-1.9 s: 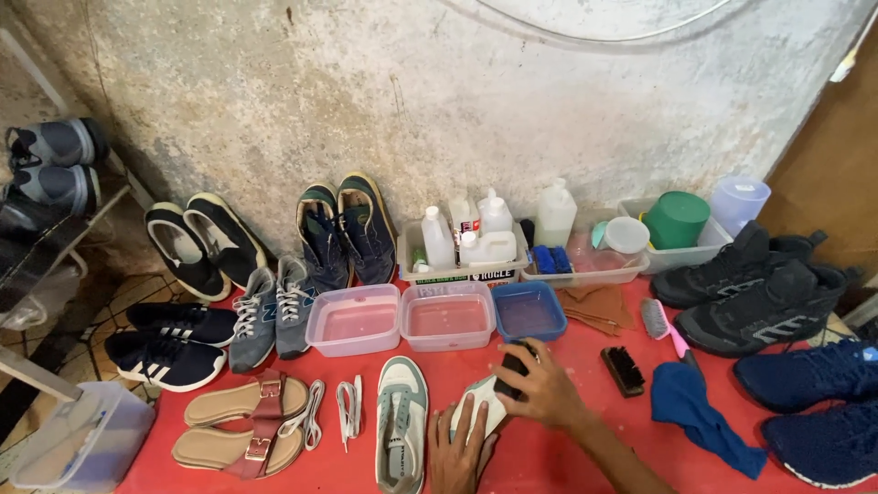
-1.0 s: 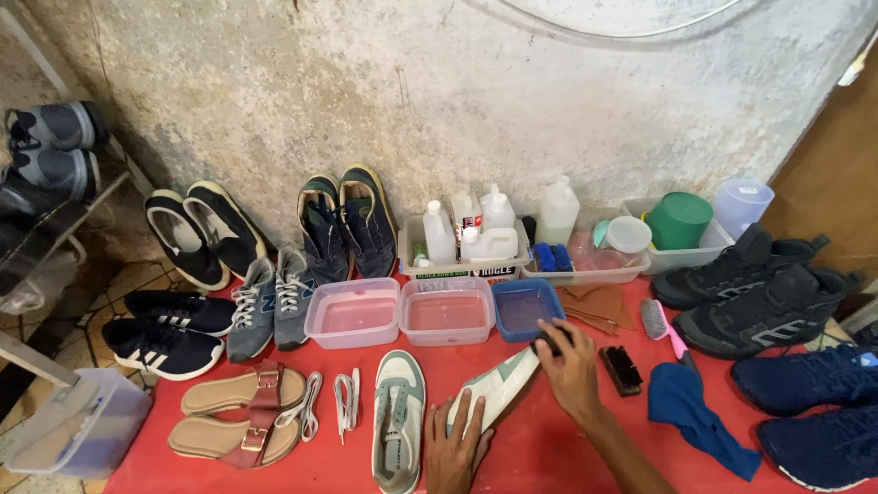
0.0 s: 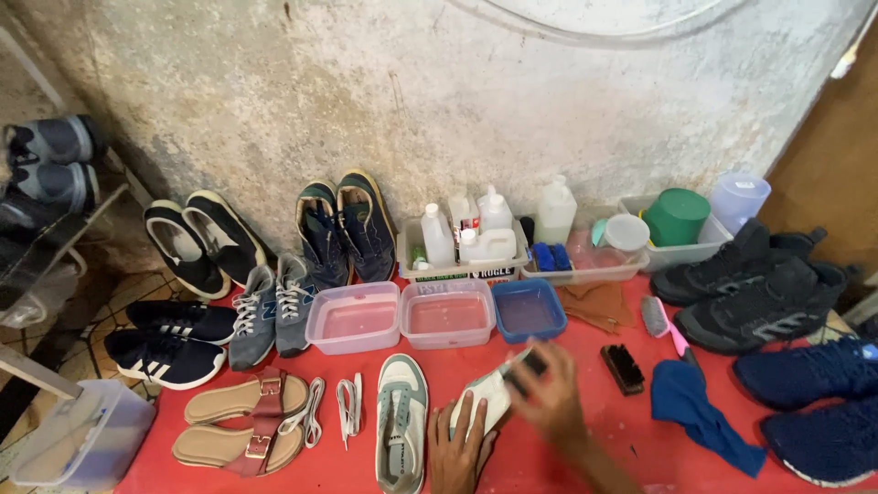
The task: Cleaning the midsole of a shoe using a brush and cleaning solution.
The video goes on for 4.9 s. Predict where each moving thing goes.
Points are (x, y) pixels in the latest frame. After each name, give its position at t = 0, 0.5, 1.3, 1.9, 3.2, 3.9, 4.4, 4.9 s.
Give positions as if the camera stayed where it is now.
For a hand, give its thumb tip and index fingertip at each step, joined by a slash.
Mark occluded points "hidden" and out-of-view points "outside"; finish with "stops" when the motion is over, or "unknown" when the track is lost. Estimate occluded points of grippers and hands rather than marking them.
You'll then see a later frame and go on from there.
black scrubbing brush: (525, 373) (521, 386) (592, 329) (561, 330) (565, 335) (552, 340) (510, 393) (542, 366)
right hand: (507, 385)/(508, 358) (509, 404)/(503, 390) (584, 327)/(588, 308) (545, 341)/(544, 321) (548, 343)/(549, 320) (535, 354)/(534, 331) (497, 426)/(485, 403) (528, 384)/(525, 364)

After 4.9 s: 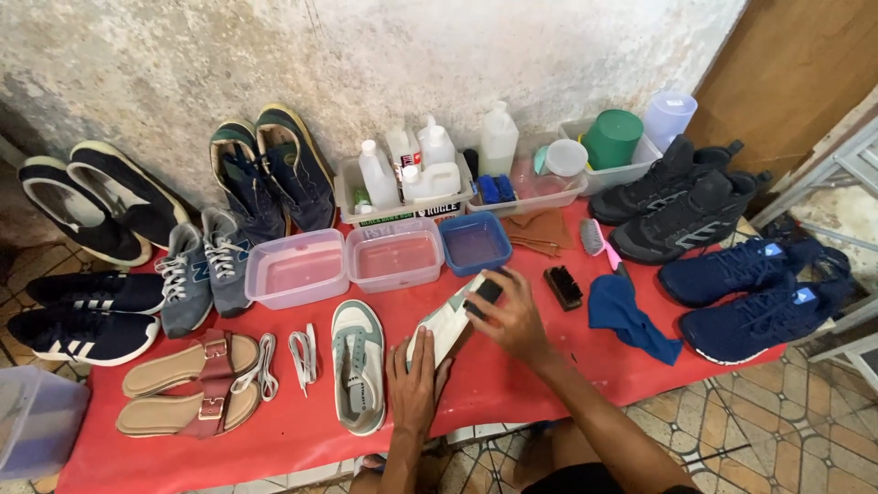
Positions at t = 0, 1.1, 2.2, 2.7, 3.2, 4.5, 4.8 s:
black scrubbing brush: (484, 296) (468, 305) (487, 281) (467, 325) (479, 301) (497, 278) (476, 311)
right hand: (472, 315)/(468, 296) (459, 324)/(446, 315) (469, 297)/(467, 277) (455, 353)/(449, 338) (467, 314)/(467, 300) (478, 293)/(476, 273) (467, 328)/(464, 318)

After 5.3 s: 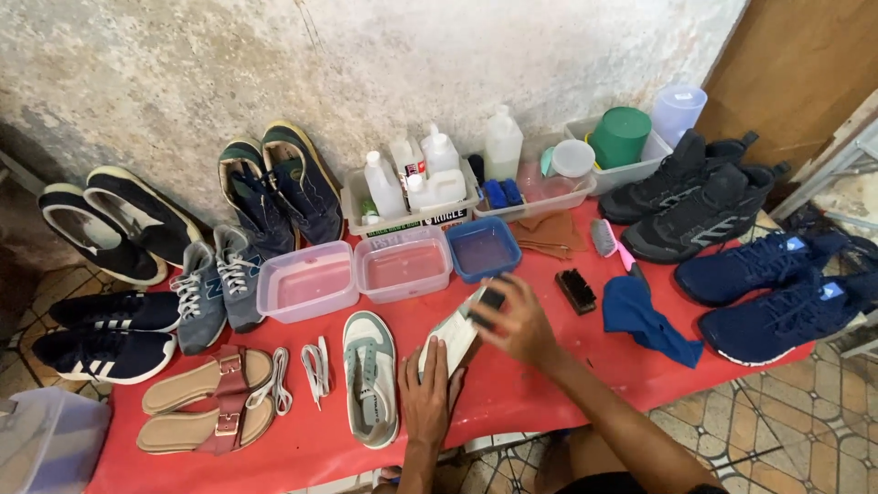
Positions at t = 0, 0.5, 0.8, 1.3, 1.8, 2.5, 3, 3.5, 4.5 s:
black scrubbing brush: (488, 305) (482, 304) (483, 310) (492, 297) (477, 322) (481, 285) (509, 264) (504, 269) (462, 329)
right hand: (478, 326)/(470, 304) (467, 324)/(461, 304) (474, 327)/(465, 313) (474, 311)/(478, 281) (464, 347)/(455, 327) (466, 301)/(460, 278) (493, 276)/(492, 256) (487, 279)/(487, 261) (448, 360)/(433, 341)

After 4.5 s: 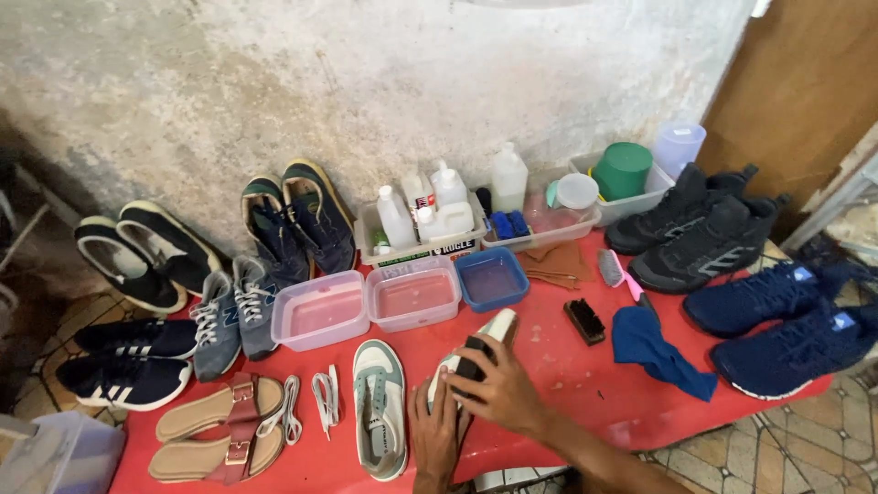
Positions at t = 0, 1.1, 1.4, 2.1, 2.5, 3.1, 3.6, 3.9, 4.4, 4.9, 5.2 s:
black scrubbing brush: (473, 362) (483, 351) (488, 335) (494, 335) (480, 365) (497, 346) (468, 375) (469, 368) (496, 342) (480, 381) (490, 356)
right hand: (460, 394)/(445, 375) (471, 371)/(461, 347) (472, 354)/(471, 321) (475, 355)/(478, 325) (466, 384)/(462, 364) (479, 368)/(479, 346) (458, 407)/(447, 386) (453, 397)/(445, 382) (478, 362)/(478, 341) (466, 402)/(461, 387) (474, 378)/(472, 364)

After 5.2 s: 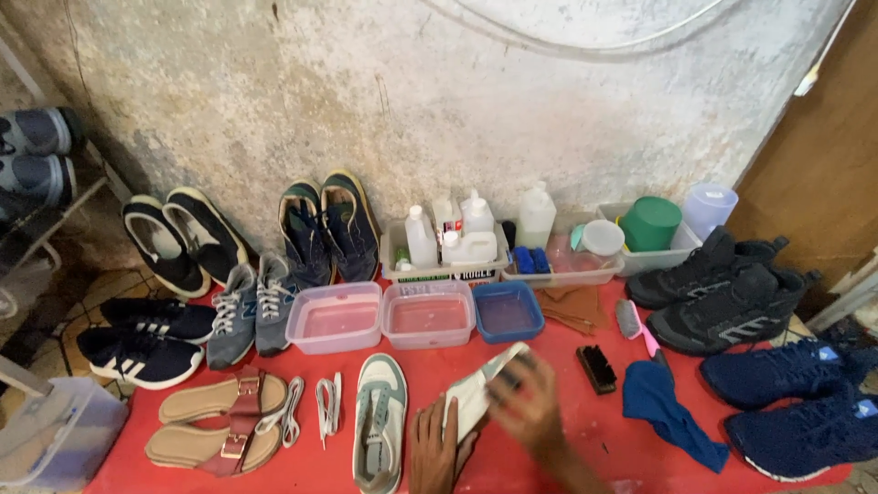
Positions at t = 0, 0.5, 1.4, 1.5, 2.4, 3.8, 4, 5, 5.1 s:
black scrubbing brush: (508, 379) (495, 388) (491, 385) (493, 382) (500, 367) (528, 358) (507, 381) (538, 375) (532, 376)
white and green sneaker: (479, 391) (475, 394) (476, 389) (477, 390) (477, 397) (485, 397) (485, 397) (499, 391) (493, 389)
left hand: (475, 433)/(452, 399) (474, 432)/(453, 401) (474, 428)/(452, 397) (475, 429)/(452, 396) (481, 433)/(458, 398) (486, 436)/(464, 400) (485, 438)/(466, 399) stops
right hand: (489, 399)/(489, 384) (477, 418)/(476, 397) (471, 409)/(475, 376) (474, 408)/(476, 372) (484, 390)/(486, 359) (508, 380)/(514, 351) (493, 406)/(491, 374) (516, 397)/(525, 368) (508, 399)/(517, 368)

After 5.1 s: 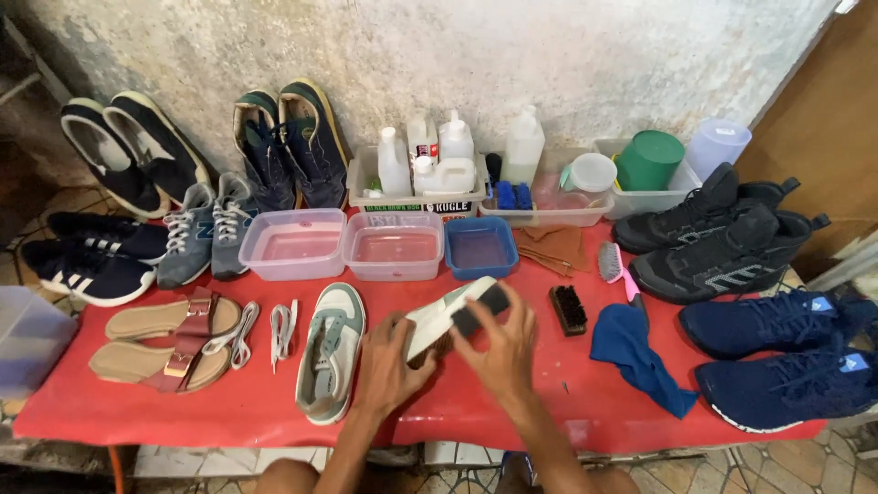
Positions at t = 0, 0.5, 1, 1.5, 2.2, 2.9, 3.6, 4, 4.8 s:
black scrubbing brush: (480, 309) (450, 339) (460, 321) (487, 285) (506, 280) (509, 285) (512, 281) (508, 286) (495, 294)
left hand: (434, 358)/(413, 323) (429, 372)/(423, 323) (439, 366)/(426, 324) stops
right hand: (453, 331)/(465, 300) (429, 363)/(432, 328) (439, 344)/(445, 311) (463, 302)/(474, 271) (489, 289)/(495, 265) (503, 287)/(505, 268) (495, 289)/(499, 266) (492, 300)/(493, 273) (478, 311)/(475, 277)

